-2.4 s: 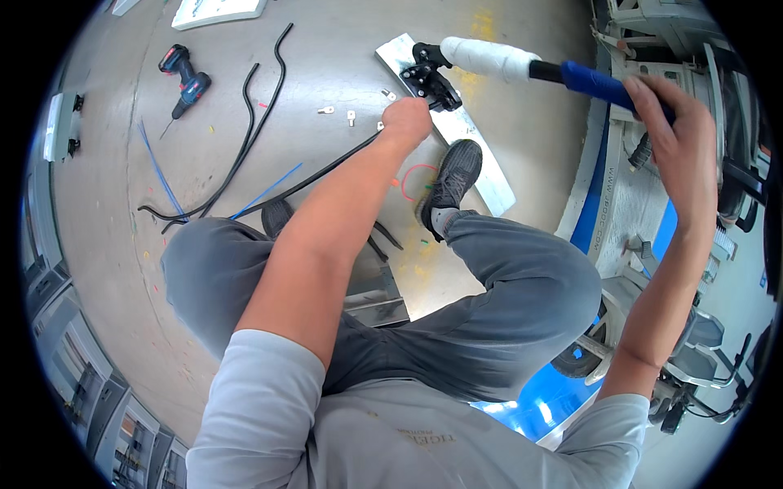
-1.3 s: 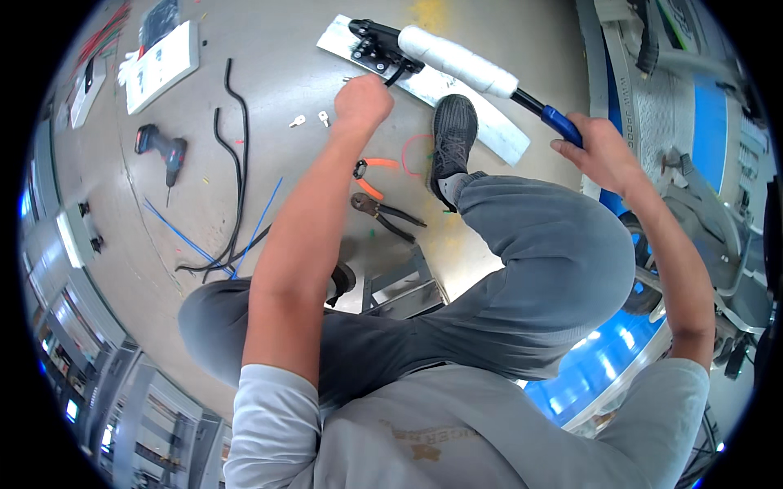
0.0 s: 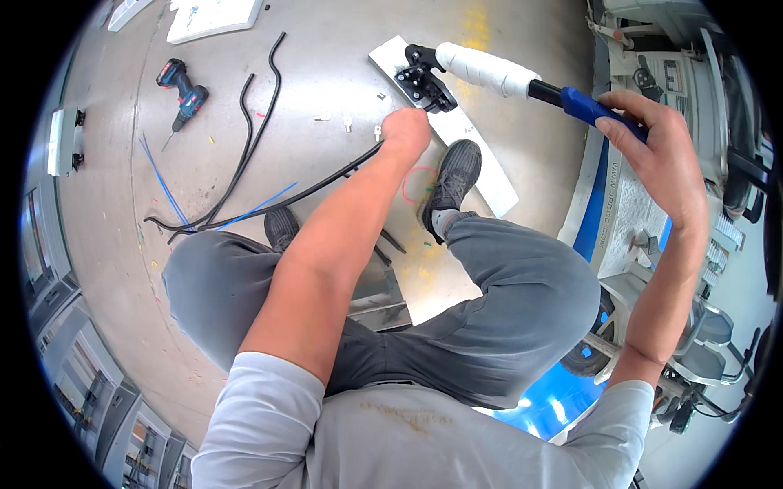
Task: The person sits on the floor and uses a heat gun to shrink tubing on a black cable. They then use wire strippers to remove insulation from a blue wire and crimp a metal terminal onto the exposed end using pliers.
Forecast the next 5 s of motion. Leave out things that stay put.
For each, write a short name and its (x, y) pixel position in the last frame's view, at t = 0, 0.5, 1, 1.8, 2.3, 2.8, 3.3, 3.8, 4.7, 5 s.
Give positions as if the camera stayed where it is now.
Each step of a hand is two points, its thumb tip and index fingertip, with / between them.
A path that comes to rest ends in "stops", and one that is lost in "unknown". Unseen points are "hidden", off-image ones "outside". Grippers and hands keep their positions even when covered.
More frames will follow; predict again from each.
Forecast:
lever crimping tool with blue and white handle: (487, 70) (486, 106) (461, 132) (488, 83) (431, 15) stops
black cable with metal lug: (312, 187) (339, 173) (341, 172) (306, 196) (230, 246) (86, 394) (130, 351) (207, 330) stops
long thick black cable: (251, 147) (251, 147) (251, 147) (251, 147) (251, 147) (251, 147) (251, 147) (251, 147) (251, 147) (237, 180)
left hand: (416, 127)/(413, 128) (410, 125)/(404, 126) (412, 123)/(403, 128) (405, 127)/(399, 130) (346, 119)/(335, 121) unknown
right hand: (608, 123)/(610, 105) (553, 189)/(567, 181) (488, 182)/(503, 163) (617, 203)/(624, 167) (554, 185)/(558, 156) (523, 139)/(513, 109) (505, 149)/(500, 124) (501, 182)/(499, 165) (495, 194)/(491, 164) (494, 196)/(493, 167)

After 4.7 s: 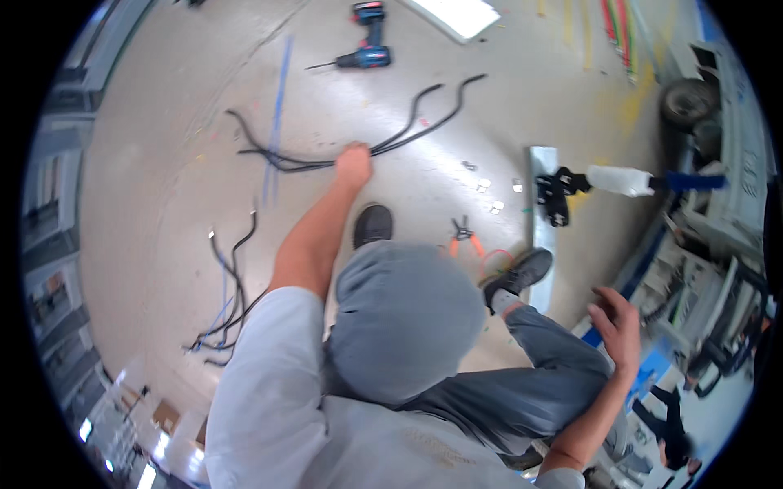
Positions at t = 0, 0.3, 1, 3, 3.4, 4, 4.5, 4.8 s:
long thick black cable: (369, 154) (366, 154) (374, 165) (744, 210) (736, 333) (714, 377) hidden (657, 450)
left hand: (365, 160)/(364, 152) (367, 156)/(369, 151) (382, 169)/(380, 164) (572, 235)/(535, 244) (524, 320)/(490, 311) (506, 340)/(492, 341) (472, 256)/(448, 280) (464, 292)/(431, 283)

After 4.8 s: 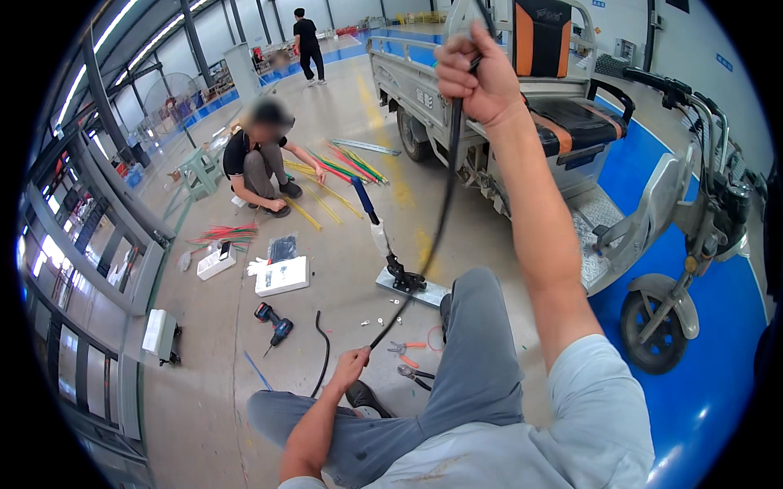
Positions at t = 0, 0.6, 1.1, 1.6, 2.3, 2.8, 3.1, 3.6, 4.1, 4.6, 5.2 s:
long thick black cable: (444, 214) (447, 259) (286, 207) (250, 259) (294, 363) (276, 346) (274, 333) (308, 306) (312, 308) (330, 320) (338, 330)
black-handled cable cutters: (414, 375) (414, 375) (414, 375) (414, 375) (414, 375) (414, 375) (414, 375) (418, 378) (349, 295) (360, 292) (353, 302)
left hand: (367, 347)/(365, 364) (392, 357)/(381, 362) (309, 289)/(310, 299) (232, 296)/(227, 304) (305, 376)/(282, 362) (329, 296)/(316, 303) (322, 292)/(310, 301) (316, 306)/(307, 306) (321, 308)/(312, 305) (338, 318)/(335, 316) (349, 324)/(345, 318)
right hand: (484, 20)/(465, 47) (369, 53)/(374, 95) (362, 58)/(325, 85) (338, 174)/(330, 211) (326, 340)/(337, 352) (371, 303)/(379, 308) (422, 366)/(436, 358) (427, 394)/(431, 388) (358, 312)/(359, 309) (359, 315)/(362, 307) (361, 319)/(343, 299)

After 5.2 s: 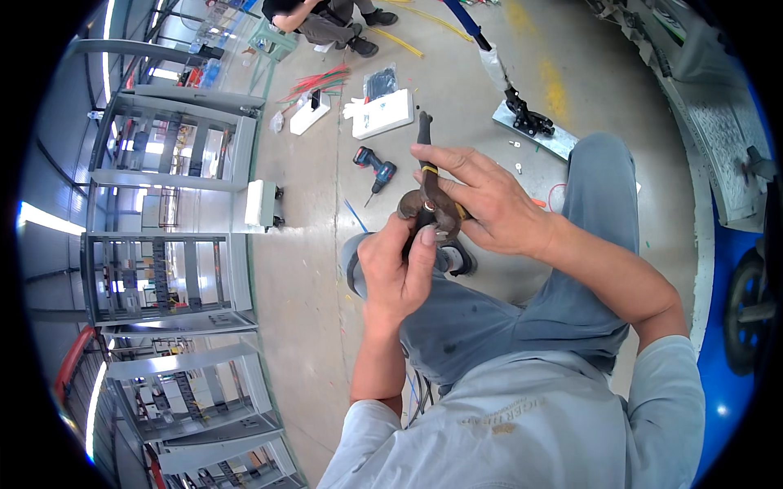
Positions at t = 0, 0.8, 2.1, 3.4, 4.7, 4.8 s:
long thick black cable: (414, 235) (348, 261) (342, 265) (355, 253) (397, 206) (397, 208)
black-handled cable cutters: (434, 196) (447, 203) (447, 193) (456, 201) (433, 179) (433, 180)
left hand: (430, 226)/(425, 213) (460, 236)/(434, 205) (484, 221)/(429, 181) (457, 228)/(439, 213) (408, 199)/(408, 185) (410, 202)/(411, 189)
right hand: (454, 206)/(424, 180) (464, 202)/(467, 187) (468, 192)/(469, 175) (483, 193)/(464, 168) (443, 185)/(431, 158) (444, 182)/(426, 154)

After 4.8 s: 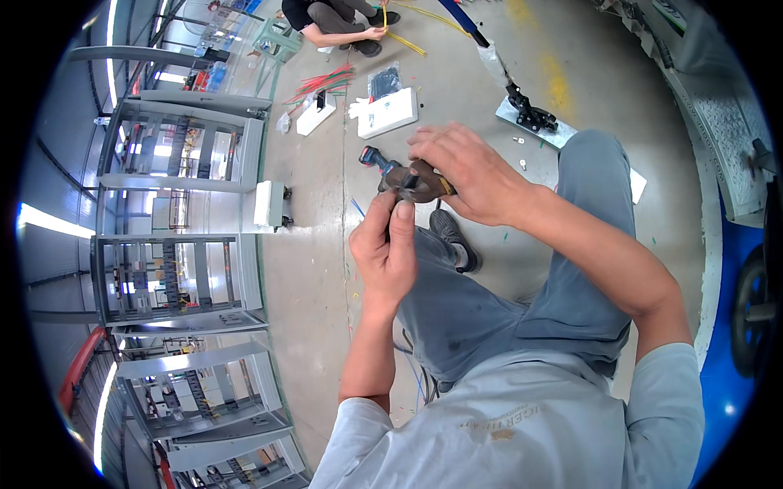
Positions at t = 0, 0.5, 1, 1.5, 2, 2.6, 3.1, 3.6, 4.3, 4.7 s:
long thick black cable: (391, 210) (410, 229) (414, 215) (400, 197) (413, 190) (388, 208) (368, 309) (381, 357) (404, 301) (404, 301)
black-handled cable cutters: (426, 182) (419, 206) (402, 194) (400, 191) (431, 186) (517, 77) (488, 165) (545, 240) (526, 238) (527, 239)
left hand: (403, 204)/(406, 191) (396, 247)/(404, 210) (374, 226)/(408, 212) (355, 212)/(403, 229) (374, 196)/(419, 216) (398, 204)/(393, 191) (439, 264)/(432, 224) (460, 176)/(469, 181) (359, 203)/(361, 191) (395, 264)/(393, 271)
right hand: (440, 183)/(420, 157) (424, 199)/(401, 172) (405, 193)/(384, 162) (415, 191)/(397, 167) (434, 194)/(405, 169) (512, 86)/(502, 68) (478, 170)/(487, 174) (517, 227)/(524, 220) (529, 238)/(534, 230) (539, 214)/(546, 196)

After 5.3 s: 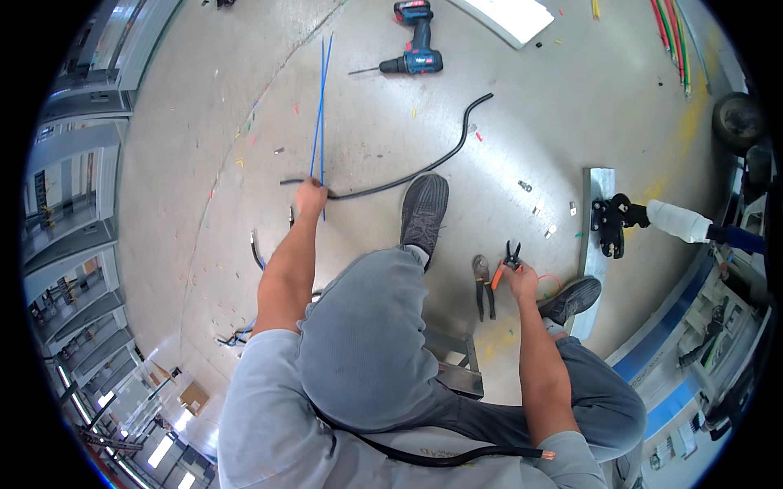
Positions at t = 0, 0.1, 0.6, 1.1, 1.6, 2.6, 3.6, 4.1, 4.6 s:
orange-handled wire strippers: (508, 263) (511, 260) (540, 258) (545, 243) (551, 257) (708, 357) hidden (714, 421) hidden
thin blue tubing: (322, 112) (324, 109) (323, 95) (254, 75) (271, 105) hidden (651, 284) (722, 254) (734, 304)
thin blue tubing: (322, 122) (322, 122) (324, 103) (321, 80) (326, 87) (340, 81) stops
left hand: (321, 189)/(316, 185) (323, 189)/(320, 186) (325, 171)/(320, 170) (321, 125)/(313, 129) (326, 143)/(319, 148) (520, 186)/(520, 160) (506, 320)/(506, 310) (522, 341)/(524, 332) (499, 334)/(505, 317)
right hand: (502, 266)/(513, 267) (505, 264)/(513, 270) (533, 260)/(534, 270) (539, 247)/(541, 254) (549, 263)/(557, 278) (721, 348)/(733, 277) unknown

